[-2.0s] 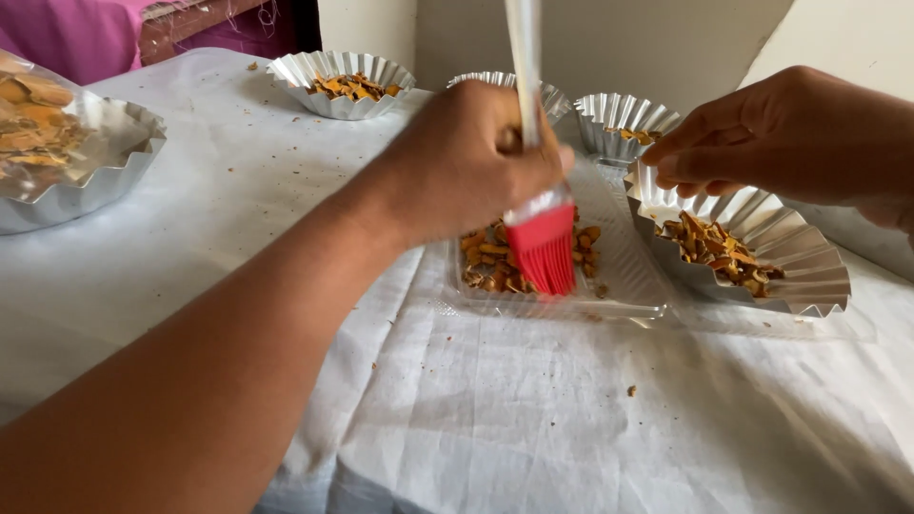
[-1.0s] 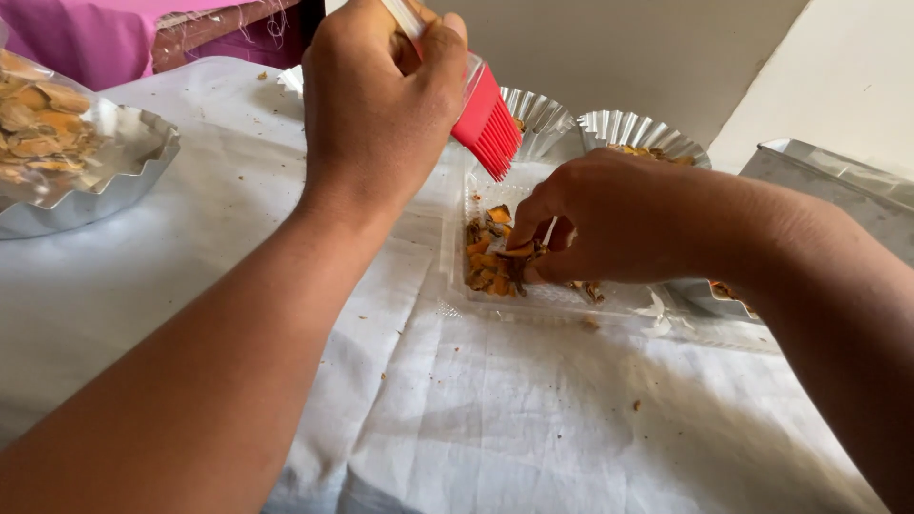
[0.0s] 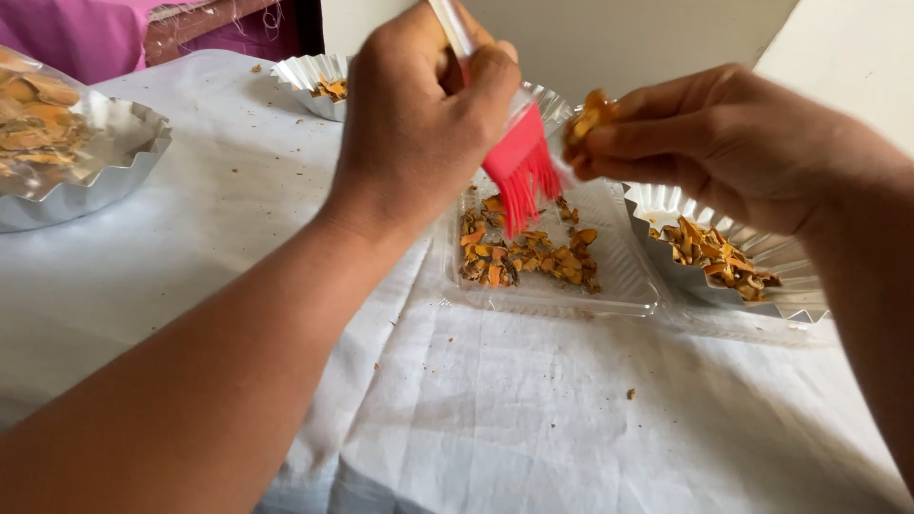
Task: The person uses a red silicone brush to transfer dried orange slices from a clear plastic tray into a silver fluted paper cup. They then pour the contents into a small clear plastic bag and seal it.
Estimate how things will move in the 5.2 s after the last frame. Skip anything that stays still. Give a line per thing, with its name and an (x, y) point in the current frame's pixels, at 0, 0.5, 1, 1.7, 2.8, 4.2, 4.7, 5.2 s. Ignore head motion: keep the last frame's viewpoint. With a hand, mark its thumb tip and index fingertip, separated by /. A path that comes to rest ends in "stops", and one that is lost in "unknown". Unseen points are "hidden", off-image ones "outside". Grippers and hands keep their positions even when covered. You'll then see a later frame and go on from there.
red silicone brush: (516, 146) (497, 65) (499, 242) (491, 123) (495, 140) (507, 140) (524, 133) (562, 156)
dried orange slices: (588, 126) (539, 256) (539, 256) (538, 237) (537, 254) (564, 271) stops
left hand: (493, 54)/(488, 88) (504, 91)/(488, 116) (546, 118)/(522, 149) (470, 32)/(454, 67) (478, 54)/(465, 81) (499, 65)/(488, 91) (531, 84)/(523, 99) (600, 110)/(572, 138)
right hand: (614, 142)/(583, 137) (695, 194)/(674, 195) (616, 187)/(610, 180) (507, 271)/(506, 239) (542, 264)/(516, 265) (594, 211)/(592, 160) (552, 277)/(556, 241) (566, 296)/(576, 267)

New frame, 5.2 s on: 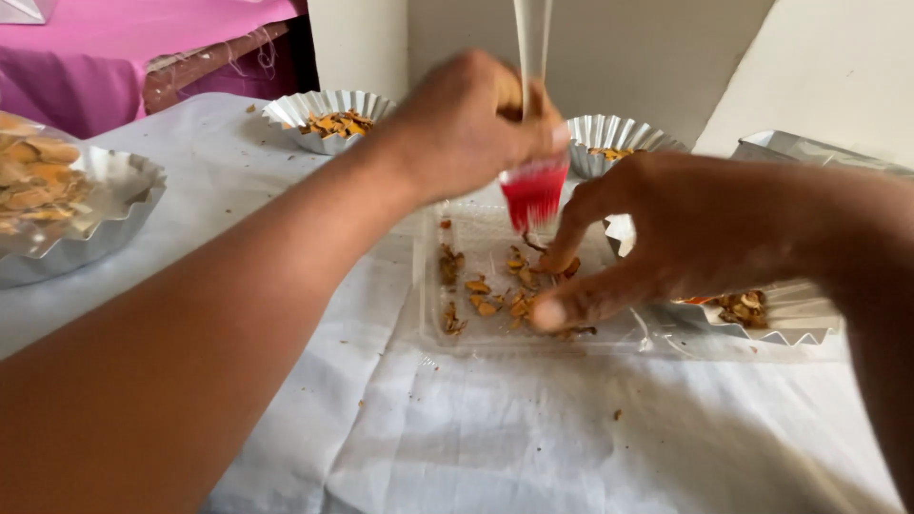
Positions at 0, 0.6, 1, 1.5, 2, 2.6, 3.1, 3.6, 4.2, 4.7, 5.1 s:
red silicone brush: (533, 178) (505, 181) (476, 216) (512, 52) (451, 297) (520, 225) (579, 273) (545, 199) (518, 254) (441, 110) (447, 134)
dried orange slices: (514, 293) (514, 293) (514, 293) (514, 293) (514, 293) (514, 293) (514, 293) (514, 293) (514, 293) (514, 293) (477, 277)
left hand: (565, 132)/(541, 160) (535, 146)/(517, 167) (496, 132)/(442, 159) (482, 117)/(451, 151) (503, 179)/(495, 162) (525, 152)/(494, 176) (609, 195)/(572, 214) (561, 127)/(530, 135) (554, 183)/(545, 196) (416, 48)/(403, 65) (428, 74)/(384, 107)
right hand: (537, 319)/(552, 286) (602, 217)/(599, 211) (551, 374)/(523, 199) (523, 334)/(553, 237) (536, 345)/(553, 244) (621, 210)/(587, 195) (615, 188)/(589, 188) (612, 191)/(578, 195) (600, 190)/(572, 195) (541, 256)/(538, 209) (520, 277)/(522, 284)

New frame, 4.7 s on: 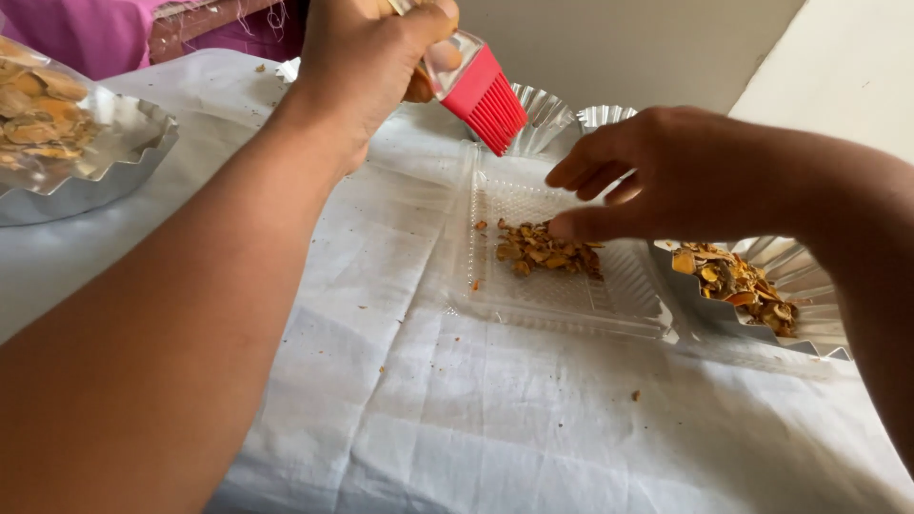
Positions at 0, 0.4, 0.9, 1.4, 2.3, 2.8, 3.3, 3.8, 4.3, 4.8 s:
red silicone brush: (473, 83) (477, 108) (489, 98) (534, 107) (537, 185) (569, 225) (536, 173) (501, 190) (482, 141) (470, 132)
dried orange slices: (546, 250) (524, 248) (564, 199) (604, 113) (514, 237) (514, 237) (514, 237) (514, 237) (514, 237) (525, 239)
left hand: (454, 14)/(438, 31) (463, 43)/(416, 74) (468, 30)/(458, 54) (511, 36)/(487, 55) (550, 104)/(508, 131) (596, 158)/(568, 193) (547, 104)/(537, 115) (494, 114)/(446, 120) (458, 73)/(448, 113) (440, 73)/(411, 101)
right hand: (562, 240)/(559, 195) (539, 260)/(537, 269) (560, 192)/(554, 186) (614, 108)/(593, 104) (694, 179)/(682, 200) (684, 178)/(680, 204) (643, 164)/(632, 157) (588, 248)/(553, 220) (551, 219)/(532, 198) (542, 246)/(521, 248)

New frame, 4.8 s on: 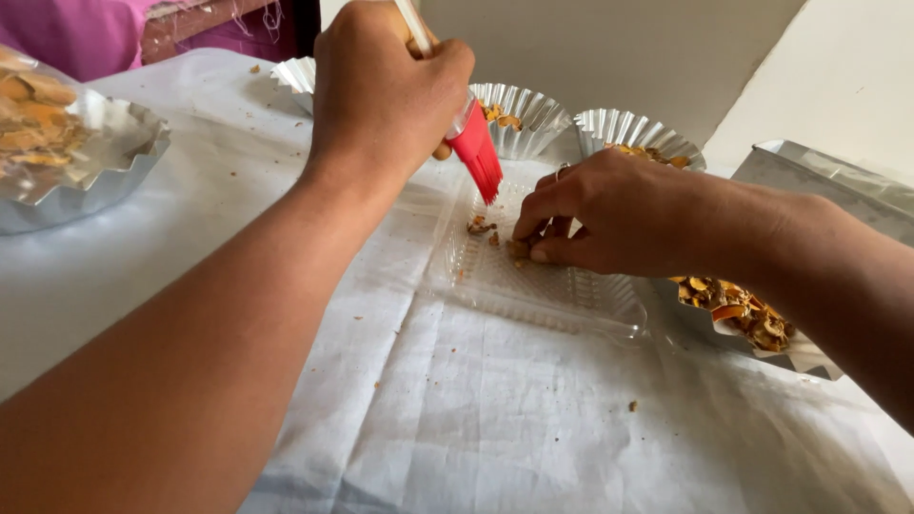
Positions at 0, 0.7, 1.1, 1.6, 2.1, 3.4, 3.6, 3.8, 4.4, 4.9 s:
red silicone brush: (470, 136) (537, 88) (522, 117) (553, 183) (577, 188) (522, 136) (481, 203) (516, 186) (551, 155) (590, 184)
dried orange slices: (526, 246) (610, 123) (634, 108) (528, 229) stops
left hand: (439, 75)/(410, 104) (501, 9)/(499, 90) (493, 40)/(492, 92) (557, 108)/(537, 166) (584, 117)/(552, 156) (536, 54)/(485, 82) (526, 112)/(504, 126) (548, 93)/(498, 108) (589, 122)/(541, 116) (607, 172)/(584, 193)
right hand: (542, 250)/(521, 252) (618, 122)/(591, 109) (660, 100)/(635, 101) (721, 205)/(719, 217) (711, 178)/(710, 191) (699, 180)/(691, 199) (703, 181)/(695, 197) (709, 180)/(702, 195) (711, 180)/(702, 196) (713, 178)/(710, 201)

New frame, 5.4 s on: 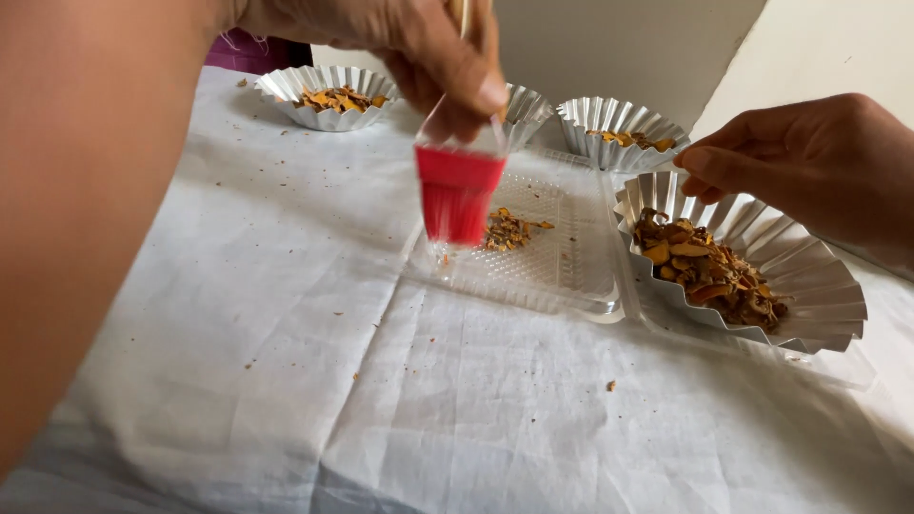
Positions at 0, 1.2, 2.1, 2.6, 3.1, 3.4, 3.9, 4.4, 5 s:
red silicone brush: (458, 168) (433, 85) (441, 125) (483, 62) (509, 191) (490, 184) (484, 157) (409, 66) (426, 80)
dried orange slices: (507, 230) (483, 229) (472, 246) (554, 111) (681, 269) stops
left hand: (531, 124)/(514, 141) (414, 17)/(392, 46) (428, 64)/(413, 77) outside/(441, 37) (515, 122)/(495, 151) (490, 127)/(450, 139) (484, 89)/(472, 110) (366, 41)/(353, 60) (396, 22)/(377, 58)
right hand: (683, 161)/(680, 180) (490, 236)/(508, 185) (506, 243)/(493, 249) (579, 103)/(556, 104) (705, 175)/(691, 158) (717, 229)/(694, 226) (659, 157)/(657, 144) (464, 237)/(478, 242) (511, 202)/(497, 191)

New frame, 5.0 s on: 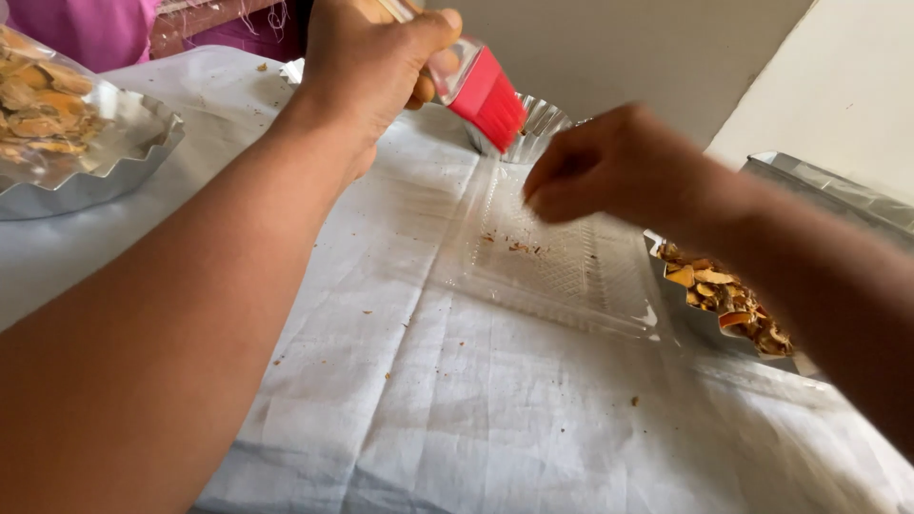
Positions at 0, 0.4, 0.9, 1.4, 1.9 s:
red silicone brush: (476, 83) (519, 77) (522, 132) (525, 198) (486, 216)
clear plastic tray: (546, 250) (546, 250) (546, 250) (568, 257) (530, 258)
left hand: (452, 22)/(431, 56) (494, 6)/(480, 45) (519, 75)/(510, 112) (554, 232)/(557, 208) (484, 245)/(463, 228)
right hand: (542, 210)/(528, 198) (628, 118)/(612, 108) (761, 199)/(740, 182) (729, 191)/(722, 194) (747, 169)/(753, 184)

